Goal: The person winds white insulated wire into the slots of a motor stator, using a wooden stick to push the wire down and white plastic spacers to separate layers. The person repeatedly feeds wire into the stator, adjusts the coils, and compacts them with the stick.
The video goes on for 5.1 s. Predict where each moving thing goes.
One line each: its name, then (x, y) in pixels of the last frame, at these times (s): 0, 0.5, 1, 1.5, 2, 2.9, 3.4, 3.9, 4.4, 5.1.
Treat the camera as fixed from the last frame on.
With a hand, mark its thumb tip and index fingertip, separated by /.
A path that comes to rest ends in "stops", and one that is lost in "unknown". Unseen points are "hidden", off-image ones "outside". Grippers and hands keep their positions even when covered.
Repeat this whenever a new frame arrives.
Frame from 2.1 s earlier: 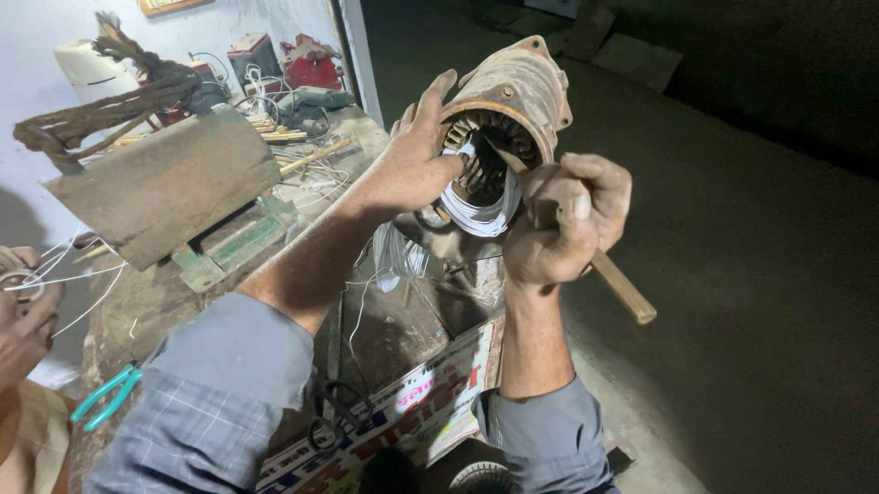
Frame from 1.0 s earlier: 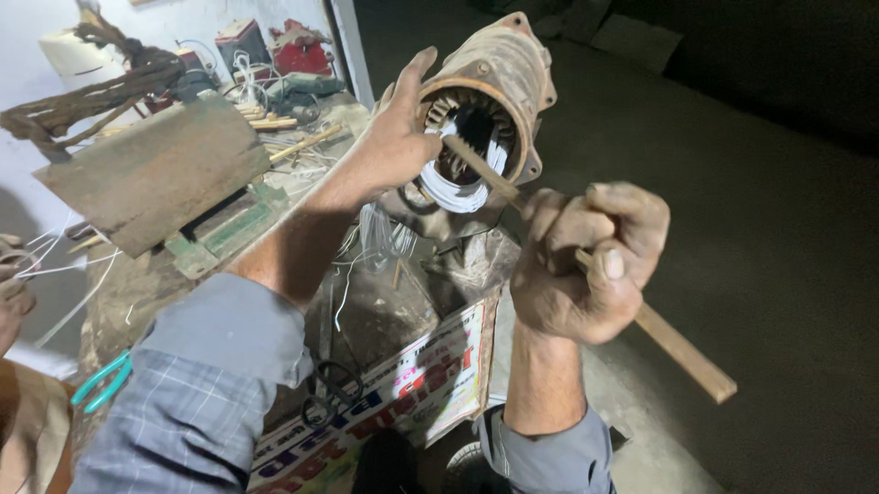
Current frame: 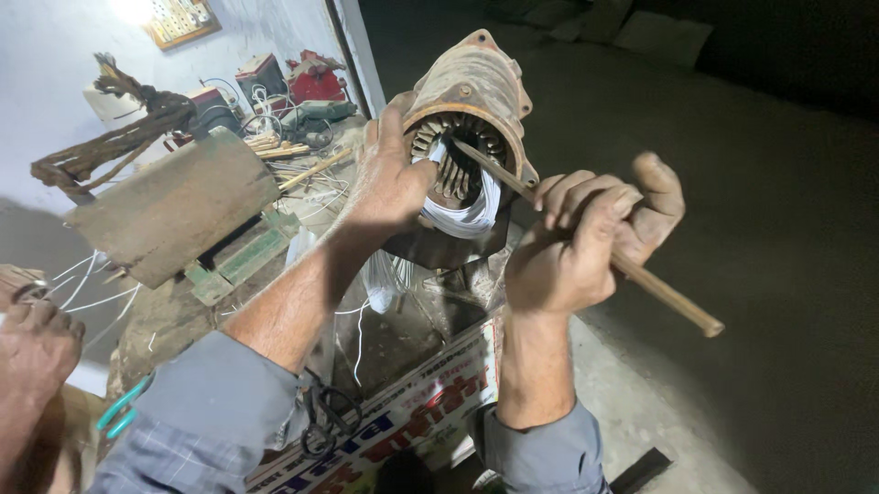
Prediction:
flat wooden stick: (577, 229) (584, 225) (541, 201) (542, 192) (567, 193) (554, 229) (572, 292) (542, 213) (526, 281) (581, 285)
white insulated wire coil: (460, 217) (460, 218) (466, 214) (468, 211) (464, 207) (457, 200) (453, 215) (458, 212) (449, 217) (504, 191)
left hand: (423, 166)/(405, 95) (424, 163)/(399, 99) (435, 154)/(404, 96) (434, 176)/(412, 88) (432, 176)/(412, 90) (427, 166)/(411, 85) (424, 162)/(407, 87) (423, 165)/(407, 89) (421, 163)/(412, 91) (456, 156)/(437, 95)
right hand: (623, 197)/(635, 167) (636, 218)/(647, 176) (575, 165)/(540, 156) (539, 129)/(512, 124) (603, 138)/(542, 125) (641, 195)/(548, 172) (713, 321)/(599, 254) (574, 172)/(516, 166) (608, 302)/(535, 267) (793, 368)/(619, 246)

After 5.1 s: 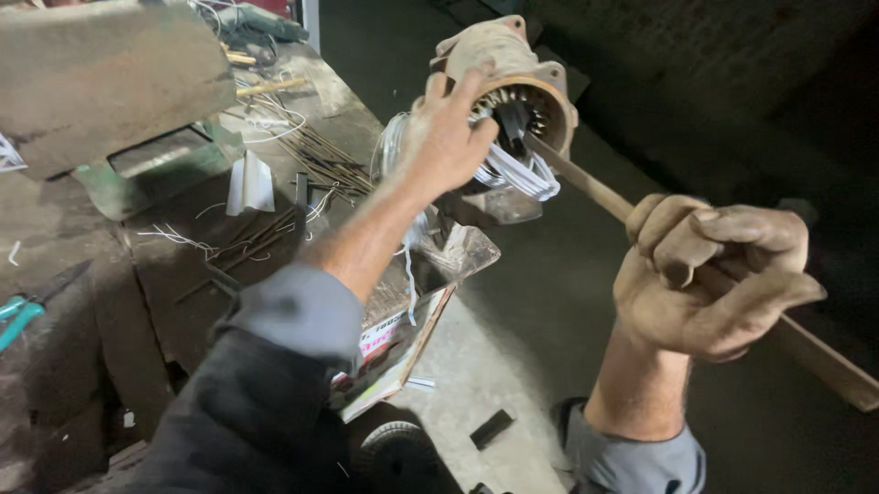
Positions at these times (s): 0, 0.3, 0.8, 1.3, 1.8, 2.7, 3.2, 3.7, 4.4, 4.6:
flat wooden stick: (673, 250) (602, 165) (618, 131) (684, 140) (575, 135) (440, 151) (456, 220) (456, 162) (464, 157) (458, 151)
rusty motor stator: (508, 96) (499, 93) (496, 92) (500, 91) (489, 86) (508, 96) (514, 99) (508, 94) stops
white insulated wire coil: (519, 172) (529, 168) (537, 173) (528, 166) (528, 174) (528, 183) (524, 196) (542, 180) stops
left hand: (488, 128)/(484, 67) (488, 148)/(476, 93) (536, 218)/(530, 155) (518, 225)/(504, 177) (520, 217)/(522, 158) (431, 95)/(479, 96) (467, 128)/(472, 88) (447, 116)/(464, 121) (449, 103)/(453, 112) (445, 106)/(450, 118)
right hand: (816, 303)/(715, 227) (627, 143)/(592, 140) (665, 75)/(608, 115) (795, 89)/(674, 111) (568, 87)/(545, 120) (369, 106)/(411, 132) (374, 194)/(406, 208) (391, 136)/(408, 126) (404, 119)/(416, 122) (400, 110)/(419, 126)

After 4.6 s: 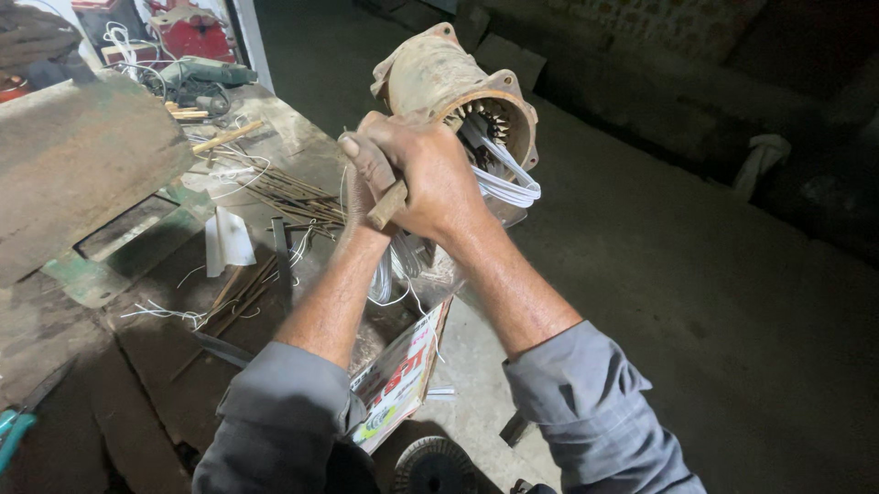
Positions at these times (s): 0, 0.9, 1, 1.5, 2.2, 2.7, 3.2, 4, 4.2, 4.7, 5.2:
flat wooden stick: (416, 174) (459, 250) (443, 232) (434, 202) (472, 257) (428, 193) (429, 200) (445, 223) (442, 206) (452, 227) (443, 234)
left hand: (396, 129)/(405, 138) (436, 150)/(424, 116) (433, 155)/(426, 113) (426, 153)/(424, 117) (434, 155)/(424, 121) (411, 150)/(415, 120) (414, 146)/(419, 117) (432, 154)/(421, 116) stops
right hand: (349, 148)/(373, 158) (377, 267)/(405, 264) (370, 248)/(400, 248) (356, 195)/(386, 201) (387, 280)/(409, 267) (361, 195)/(380, 194) (369, 215)/(376, 196) (371, 248)/(402, 231) (368, 216)/(400, 210) (374, 232)/(389, 226) (365, 277)/(394, 257)

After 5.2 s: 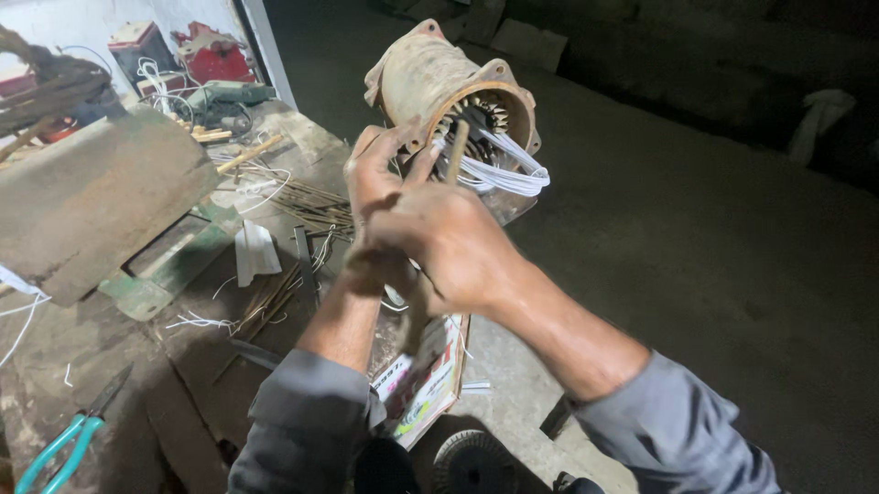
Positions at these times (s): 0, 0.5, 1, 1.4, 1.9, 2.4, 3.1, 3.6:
flat wooden stick: (437, 233) (426, 194) (452, 226) (465, 261) (427, 190) (429, 193) (473, 254) (438, 209)
white insulated wire coil: (510, 176) (513, 181) (513, 195) (507, 197) (512, 184) (516, 190) (504, 191) (510, 183)
left hand: (431, 152)/(416, 116) (407, 150)/(412, 119) (434, 156)/(419, 122) (433, 155)/(418, 123) (411, 155)/(410, 119) (394, 159)/(411, 118) (429, 152)/(415, 123) (429, 154)/(413, 121)
right hand: (362, 280)/(392, 259) (362, 195)/(383, 194) (384, 237)/(399, 235) (386, 287)/(413, 276) (357, 201)/(386, 194) (375, 202)/(378, 184) (406, 311)/(427, 280) (368, 226)/(398, 220)

